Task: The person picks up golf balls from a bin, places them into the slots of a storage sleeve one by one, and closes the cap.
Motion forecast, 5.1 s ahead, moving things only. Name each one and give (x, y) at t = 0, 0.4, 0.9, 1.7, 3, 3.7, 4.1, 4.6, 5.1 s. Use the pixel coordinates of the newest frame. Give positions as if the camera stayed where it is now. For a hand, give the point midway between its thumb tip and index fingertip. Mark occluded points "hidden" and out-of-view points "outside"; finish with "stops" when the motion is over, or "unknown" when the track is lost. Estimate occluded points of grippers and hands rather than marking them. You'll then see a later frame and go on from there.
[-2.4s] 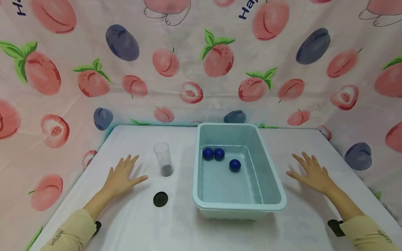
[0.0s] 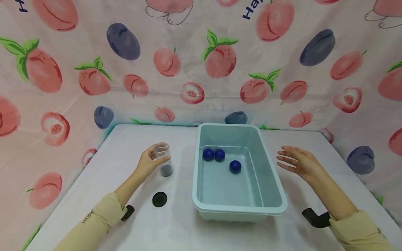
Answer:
blue golf ball: (235, 167) (235, 167) (235, 167) (235, 167) (235, 167) (235, 167) (235, 167) (235, 166) (233, 156)
right hand: (285, 147) (282, 141) (274, 131) (252, 128) (233, 137) (236, 149) (237, 155) (232, 162) (233, 150)

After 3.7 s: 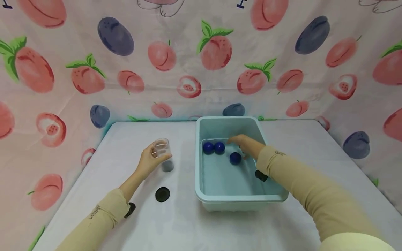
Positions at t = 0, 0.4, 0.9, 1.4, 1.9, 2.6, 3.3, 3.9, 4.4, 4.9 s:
clear plastic tube: (165, 155) (164, 156) (164, 156) (164, 155) (164, 155) (164, 155) (172, 144) (179, 144) stops
blue golf ball: (235, 158) (235, 158) (234, 158) (232, 148) (226, 138) (220, 133) (210, 124) (200, 124) (195, 126) (181, 138)
left hand: (170, 150) (171, 150) (171, 150) (171, 151) (170, 151) (170, 150) (181, 137) (188, 137) (191, 135) (190, 134)
right hand: (235, 142) (236, 147) (231, 154) (232, 143) (227, 132) (223, 126) (213, 116) (201, 118) (196, 119) (198, 122)

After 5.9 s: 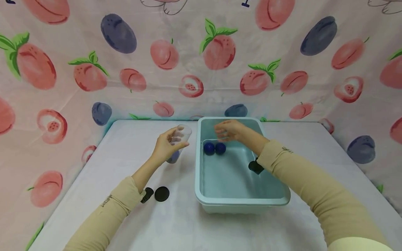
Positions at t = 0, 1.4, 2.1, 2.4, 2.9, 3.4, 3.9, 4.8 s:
clear plastic tube: (178, 144) (175, 148) (175, 152) (174, 152) (177, 150) (176, 148) (178, 147) (184, 147)
blue golf ball: (173, 155) (172, 159) (172, 163) (170, 163) (173, 162) (173, 159) (175, 158) (180, 158)
blue golf ball: (220, 149) (220, 149) (220, 152) (221, 152) (218, 146) (211, 140) (208, 129) (194, 124)
left hand: (187, 136) (183, 141) (183, 145) (182, 145) (185, 145) (184, 141) (186, 139) (191, 139)
right hand: (216, 127) (227, 141) (222, 146) (223, 145) (219, 142) (213, 134) (207, 122) (195, 115)

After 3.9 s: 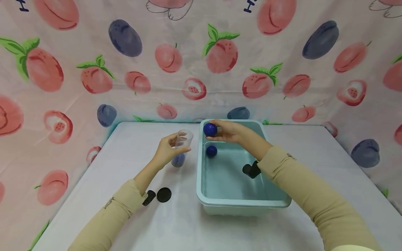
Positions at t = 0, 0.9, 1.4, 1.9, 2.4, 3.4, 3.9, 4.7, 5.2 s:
blue golf ball: (210, 130) (197, 125) (188, 148) (186, 150) (181, 151) (179, 151) (177, 154) (180, 153) (182, 149)
right hand: (210, 123) (198, 117) (198, 120) (206, 122) (216, 133) (217, 148) (212, 150) (213, 149) (211, 140)

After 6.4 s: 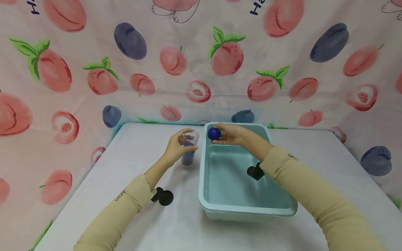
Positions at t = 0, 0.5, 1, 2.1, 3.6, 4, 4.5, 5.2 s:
clear plastic tube: (190, 147) (190, 147) (192, 147) (181, 148) (158, 153) stops
blue golf ball: (187, 158) (187, 158) (189, 158) (180, 158) (160, 162) stops
blue golf ball: (188, 148) (189, 148) (190, 148) (180, 150) (158, 154) stops
blue golf ball: (214, 134) (207, 127) (201, 127) (181, 140) (156, 145) stops
left hand: (196, 139) (198, 137) (199, 137) (187, 140) (162, 143) (161, 143) (160, 145) (160, 147)
right hand: (214, 128) (208, 122) (203, 122) (202, 128) (155, 201) (150, 196) (161, 188) (169, 198)

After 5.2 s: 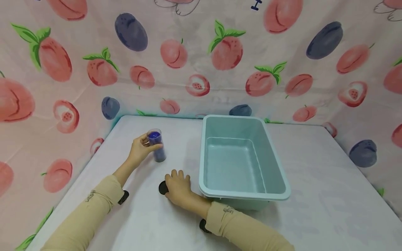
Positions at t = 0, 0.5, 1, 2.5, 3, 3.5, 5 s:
round black cap: (165, 188) (163, 185) (159, 185) (159, 166) (141, 152) (141, 130) (149, 127)
right hand: (169, 189) (166, 185) (160, 185) (154, 167) (138, 153) (138, 131) (147, 131)

